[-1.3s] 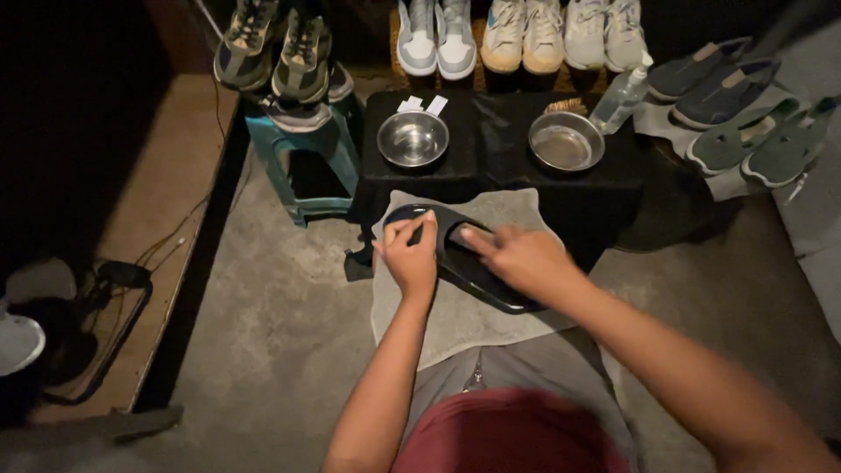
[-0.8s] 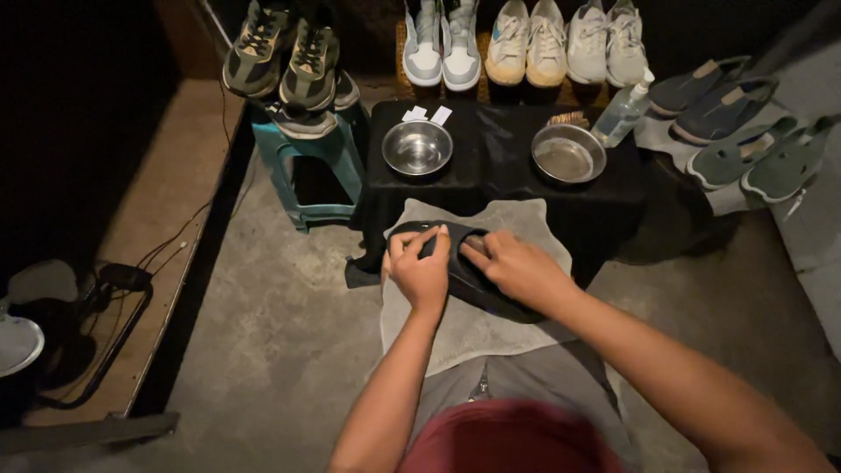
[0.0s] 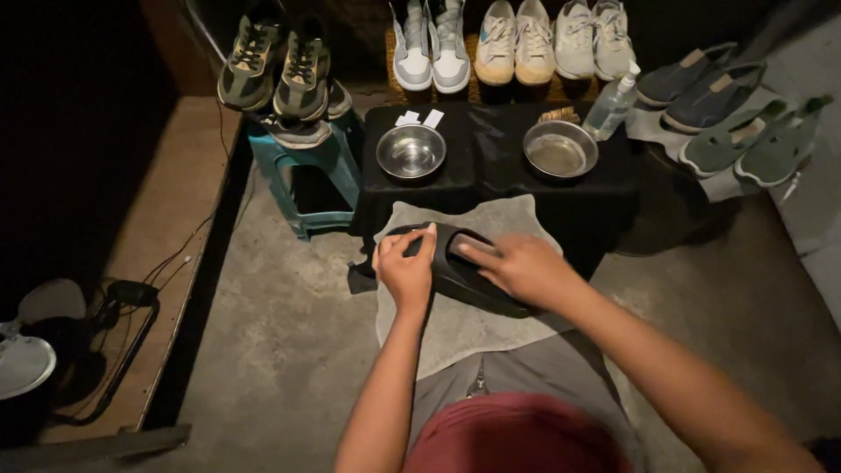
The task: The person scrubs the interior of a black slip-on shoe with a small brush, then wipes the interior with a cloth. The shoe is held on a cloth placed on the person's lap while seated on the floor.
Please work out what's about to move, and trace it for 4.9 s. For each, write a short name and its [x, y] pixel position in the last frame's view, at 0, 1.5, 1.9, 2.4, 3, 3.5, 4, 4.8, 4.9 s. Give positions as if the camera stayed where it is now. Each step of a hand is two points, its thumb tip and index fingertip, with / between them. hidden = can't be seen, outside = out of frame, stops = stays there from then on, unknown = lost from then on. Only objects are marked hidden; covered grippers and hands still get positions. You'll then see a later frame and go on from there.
small wooden shoe brush: [474, 248] [511, 266] [527, 271] [465, 256] [508, 288] [503, 275] [499, 263] [457, 260] [456, 258]
left hand: [431, 231]/[424, 234] [424, 232]/[423, 247] [434, 239]/[439, 225] stops
right hand: [481, 272]/[460, 247] [524, 288]/[507, 264] [555, 284]/[536, 265] [453, 258]/[440, 247] [522, 300]/[504, 275] [451, 274]/[440, 258] [508, 287]/[494, 257] [450, 271]/[450, 256] [450, 269]/[443, 255]

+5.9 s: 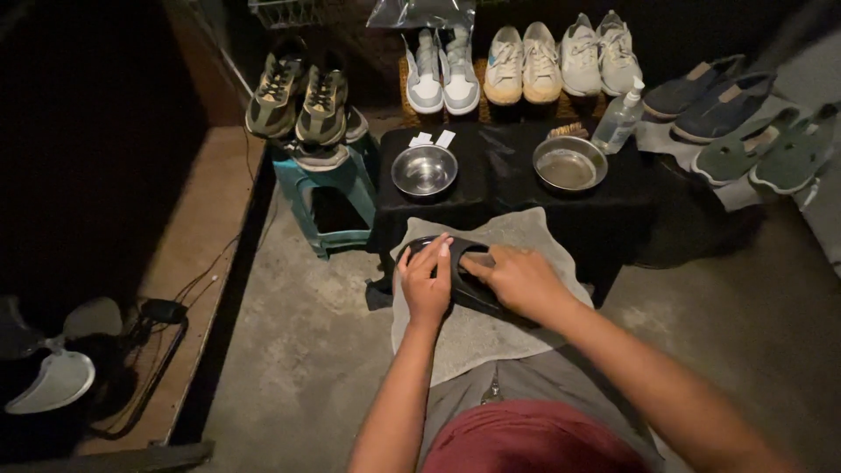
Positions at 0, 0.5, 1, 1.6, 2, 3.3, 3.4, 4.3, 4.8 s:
small wooden shoe brush: [480, 264] [533, 274] [483, 260] [525, 270] [501, 258] [474, 270] [490, 278] [474, 262] [515, 269]
right hand: [484, 272]/[466, 261] [558, 298]/[527, 277] [489, 272]/[467, 259] [540, 292]/[514, 262] [500, 275]/[497, 242] [473, 291]/[481, 272] [491, 298]/[494, 277] [471, 282]/[466, 265] [527, 289]/[519, 254]

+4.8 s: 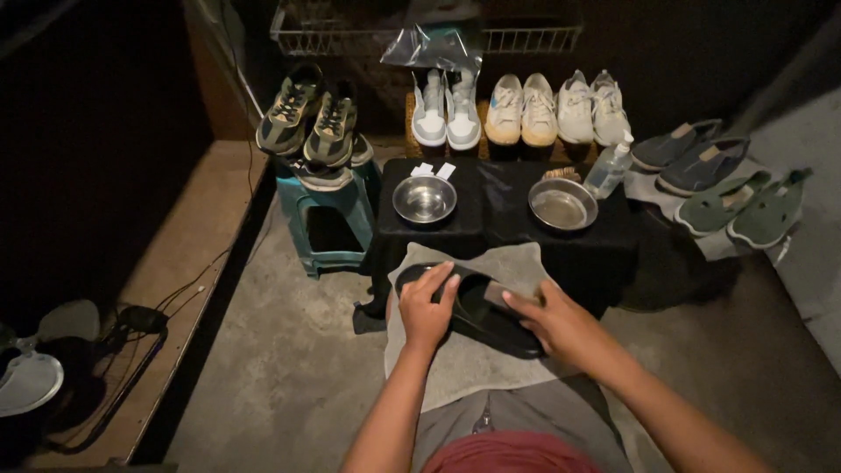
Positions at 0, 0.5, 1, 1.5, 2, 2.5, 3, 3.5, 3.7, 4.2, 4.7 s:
small wooden shoe brush: [510, 298] [470, 295] [505, 321] [480, 288] [495, 291] [479, 305] [477, 306] [517, 300] [507, 298] [477, 305] [479, 306]
right hand: [521, 319]/[515, 284] [462, 308]/[454, 293] [521, 342]/[507, 316] [494, 302]/[477, 294] [510, 307]/[486, 292] [488, 319]/[474, 296] [478, 319]/[466, 294] [538, 317]/[507, 297] [524, 317]/[500, 300] [483, 325]/[466, 298] [485, 325]/[468, 298]

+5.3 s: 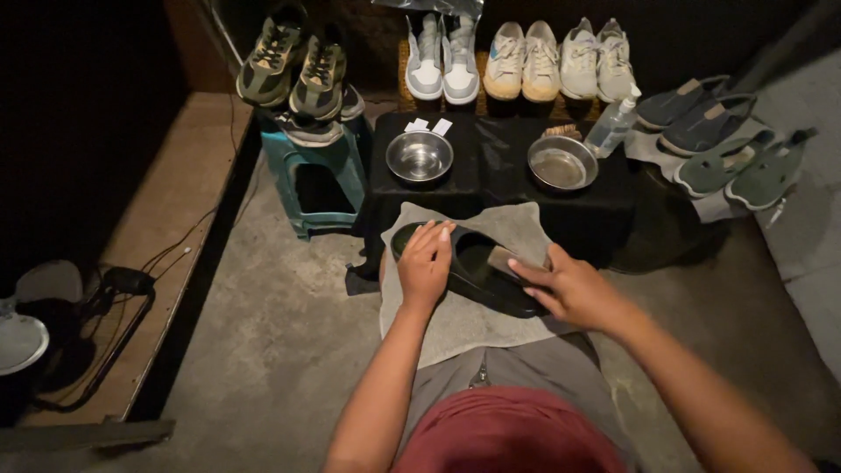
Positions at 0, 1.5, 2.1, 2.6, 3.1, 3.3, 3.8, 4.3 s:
small wooden shoe brush: [515, 267] [488, 253] [471, 253] [513, 286] [489, 272] [514, 257] stops
right hand: [529, 293]/[509, 267] [510, 270]/[482, 256] [466, 274]/[452, 255] [530, 312]/[509, 282] [501, 298]/[480, 273] [519, 281]/[505, 252] [518, 293]/[498, 266] [517, 289]/[500, 260]

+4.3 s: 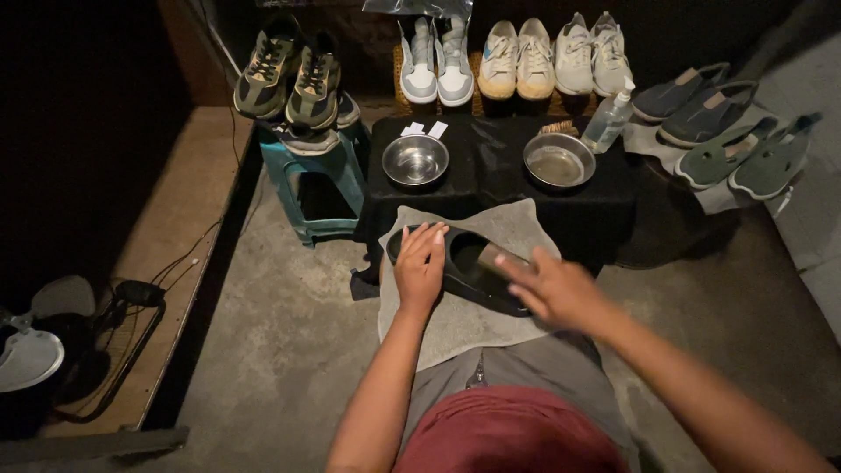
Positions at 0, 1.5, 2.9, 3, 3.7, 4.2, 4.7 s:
small wooden shoe brush: [506, 263] [472, 247] [458, 271] [458, 272] [489, 271] [481, 253] [517, 247]
right hand: [512, 290]/[493, 262] [475, 264]/[457, 250] [441, 253]/[455, 273] [449, 259]/[441, 260] [483, 255]/[478, 270] [492, 257]/[488, 259] [536, 251]/[522, 248]

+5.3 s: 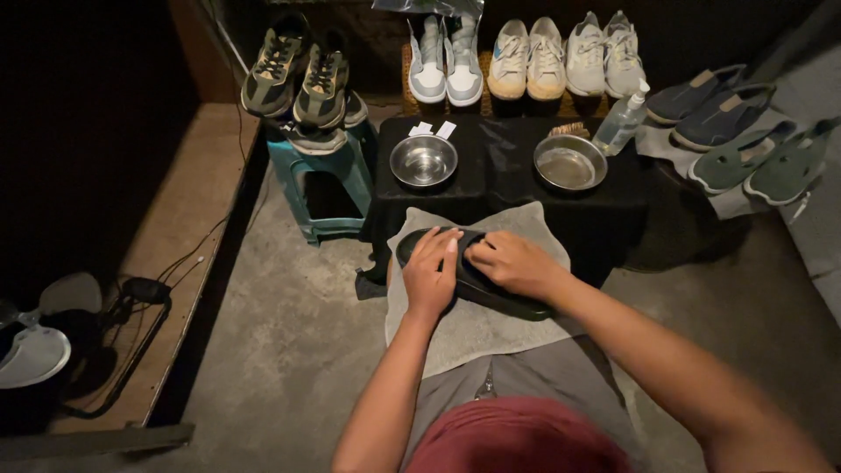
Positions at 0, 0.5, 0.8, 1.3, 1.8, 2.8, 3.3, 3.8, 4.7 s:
small wooden shoe brush: [474, 244] [478, 247] [505, 273] [483, 272] [478, 269] [524, 264] [486, 249] [506, 277] [529, 290]
right hand: [478, 259]/[470, 254] [488, 265]/[477, 254] [519, 294]/[514, 267] [491, 292]/[476, 268] [478, 282]/[463, 258] [540, 287]/[521, 265] [489, 268]/[486, 243] [507, 300]/[493, 267] [516, 329]/[508, 271]

